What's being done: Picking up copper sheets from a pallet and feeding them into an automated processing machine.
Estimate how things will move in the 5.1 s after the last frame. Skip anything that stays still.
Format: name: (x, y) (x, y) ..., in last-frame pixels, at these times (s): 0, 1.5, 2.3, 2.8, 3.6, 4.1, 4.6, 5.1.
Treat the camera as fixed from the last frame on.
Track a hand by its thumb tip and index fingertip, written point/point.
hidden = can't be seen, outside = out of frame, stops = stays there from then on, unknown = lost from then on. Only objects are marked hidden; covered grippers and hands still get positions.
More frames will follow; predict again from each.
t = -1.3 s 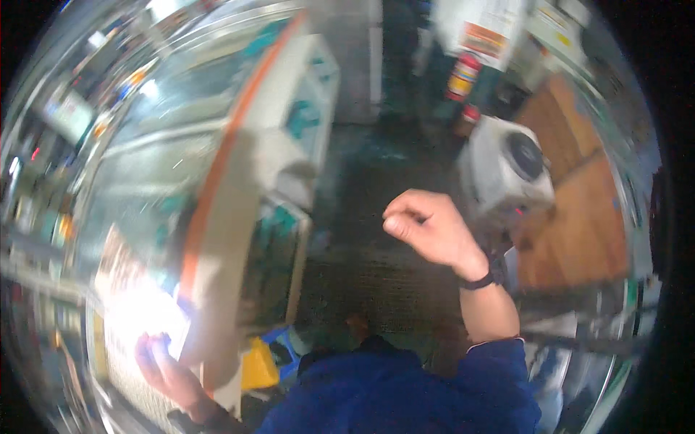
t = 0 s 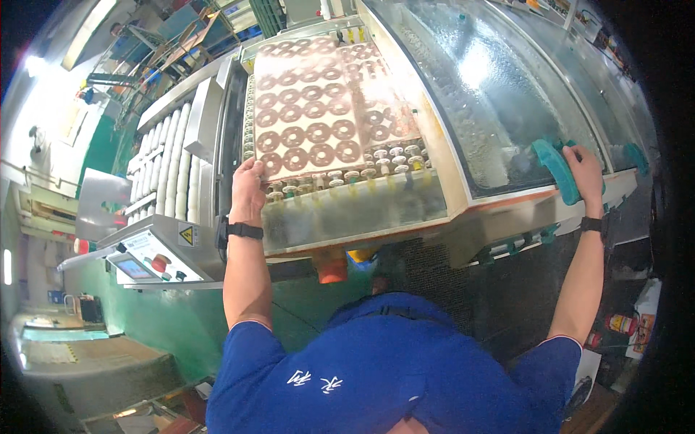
ring-patterned copper board: (305, 109) (221, 225) hidden hidden hidden hidden hidden hidden
left hand: (264, 163)/(269, 156) (329, 423)/(354, 400) outside/(144, 430) (109, 404)/(106, 396) (132, 381)/(132, 380) (137, 374)/(137, 374) (122, 351)/(124, 350) (112, 349)/(113, 349)
right hand: (568, 147)/(573, 154) (578, 139)/(581, 136) (286, 314)/(283, 307) (170, 333)/(169, 331) (132, 353)/(133, 352) (126, 352)/(127, 352) (118, 325)/(120, 323) (111, 317)/(113, 314)

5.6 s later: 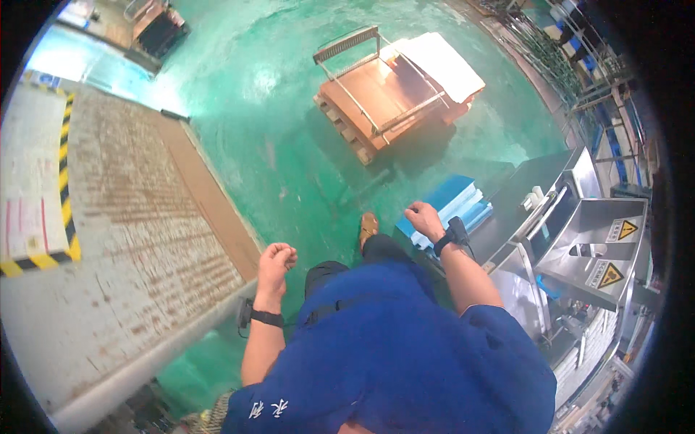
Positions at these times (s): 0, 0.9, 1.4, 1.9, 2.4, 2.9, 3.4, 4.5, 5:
slotted metal rack: (380, 87) (380, 87) (372, 82) (393, 161) (378, 391) (260, 392) (202, 423) outside outside
left hand: (288, 249)/(289, 248) (295, 64)/(295, 67) (313, 41)/(311, 47) (344, 69)/(344, 74) (447, 278)/(435, 272) (335, 325)/(337, 320) (269, 368)/(269, 368) outside outside
right hand: (407, 211)/(410, 210) (400, 135)/(407, 147) (394, 127)/(389, 135) (388, 245)/(381, 255) (291, 425)/(279, 422) (206, 417)/(193, 414) outside outside outside

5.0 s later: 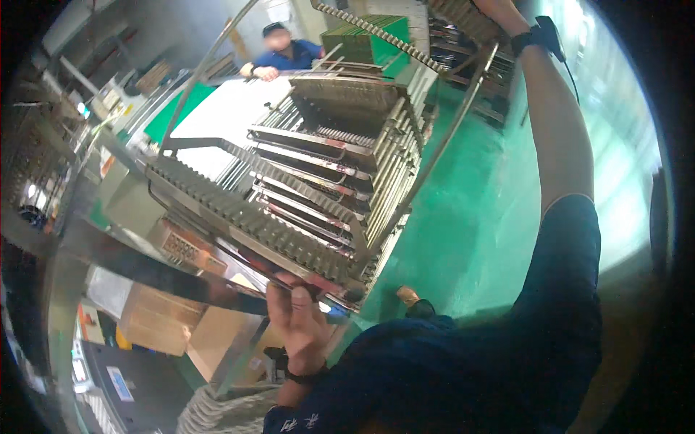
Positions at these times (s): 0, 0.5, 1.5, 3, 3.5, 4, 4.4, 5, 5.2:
slotted metal rack: (326, 146) (311, 111) (288, 211) hidden hidden hidden hidden hidden hidden
left hand: (298, 286)/(296, 278) (246, 197)/(248, 189) (276, 429)/(281, 418) outside outside outside outside outside outside
right hand: outside (365, 22)/(367, 22) (312, 384)/(309, 381) outside outside outside outside outside outside

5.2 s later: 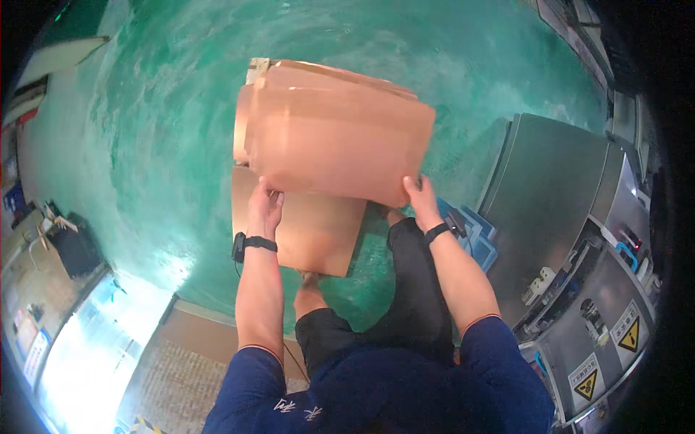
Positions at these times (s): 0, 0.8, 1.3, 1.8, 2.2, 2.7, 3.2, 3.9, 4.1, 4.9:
stack of copper sheets: (343, 145) (345, 134) (345, 139) (346, 144) (349, 156) (347, 148) (344, 149) (360, 163) (352, 164) (372, 256)
left hand: (261, 177)/(268, 175) (261, 138)/(259, 147) (260, 157)/(256, 165) (272, 165)/(266, 173) (286, 190)/(280, 196) (283, 177)/(268, 178) (284, 180)/(270, 184) (306, 204)/(300, 204) (292, 191)/(285, 194) (279, 280)/(288, 271)
right hand: (406, 177)/(415, 174) (388, 180)/(403, 172) (392, 179)/(406, 170) (401, 181)/(413, 166) (412, 176)/(419, 165) (409, 181)/(415, 175) (409, 181)/(415, 175) (427, 175)/(429, 166) (428, 158)/(426, 156) (456, 232)/(454, 232)

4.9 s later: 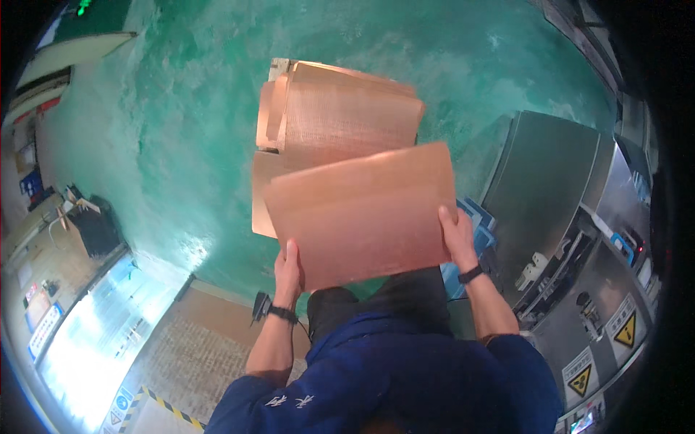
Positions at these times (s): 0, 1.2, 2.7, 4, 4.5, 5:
stack of copper sheets: (364, 217) (403, 363) (539, 381) (611, 345) (616, 340) (623, 336)
left hand: (289, 241)/(298, 237) (382, 371)/(373, 354) (557, 382)/(556, 376) (623, 349)/(622, 344) (626, 348)/(629, 340) (620, 349)/(620, 346)
right hand: (442, 207)/(443, 210) (417, 396)/(414, 388) (521, 408)/(520, 404) (599, 371)/(600, 366) (607, 363)/(608, 358) (608, 362)/(607, 361)

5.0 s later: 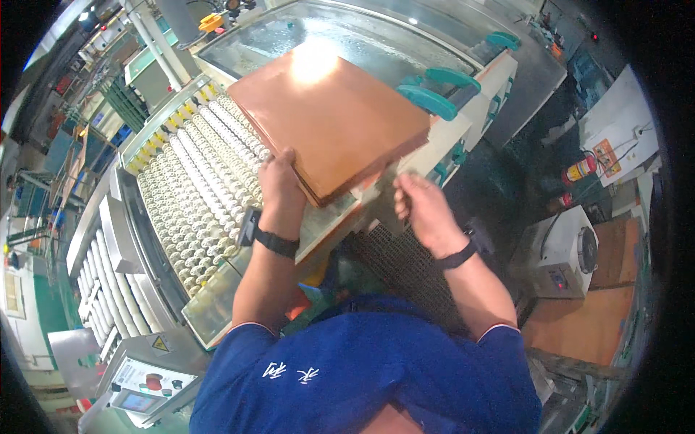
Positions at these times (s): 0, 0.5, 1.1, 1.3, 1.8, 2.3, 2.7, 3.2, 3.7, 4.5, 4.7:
stack of copper sheets: (329, 119) (326, 107) stops
single copper sheet: hidden hidden (206, 133) (192, 140) (230, 136) (232, 131) (234, 123) stops
single copper sheet: hidden hidden hidden hidden hidden hidden (324, 99) (302, 110) (182, 163) (215, 178) (218, 175)
left hand: (290, 146)/(295, 144) (278, 142)/(278, 143) (179, 205)/(183, 207) (185, 199)/(188, 198) (231, 173)/(226, 180) (245, 163)/(234, 168) (282, 140)/(268, 141) (247, 155)/(252, 152) (176, 232)/(179, 231) (237, 222)/(221, 211) (243, 220)/(233, 215)
right hand: (406, 173)/(400, 186) (462, 81)/(459, 88) (427, 73)/(434, 77) (435, 74)/(441, 78) (443, 74)/(449, 80) (441, 71)/(447, 76) (436, 71)/(442, 76) (431, 70)/(436, 74) (433, 69)/(439, 74) (438, 69)/(443, 72) (439, 70)/(444, 73)

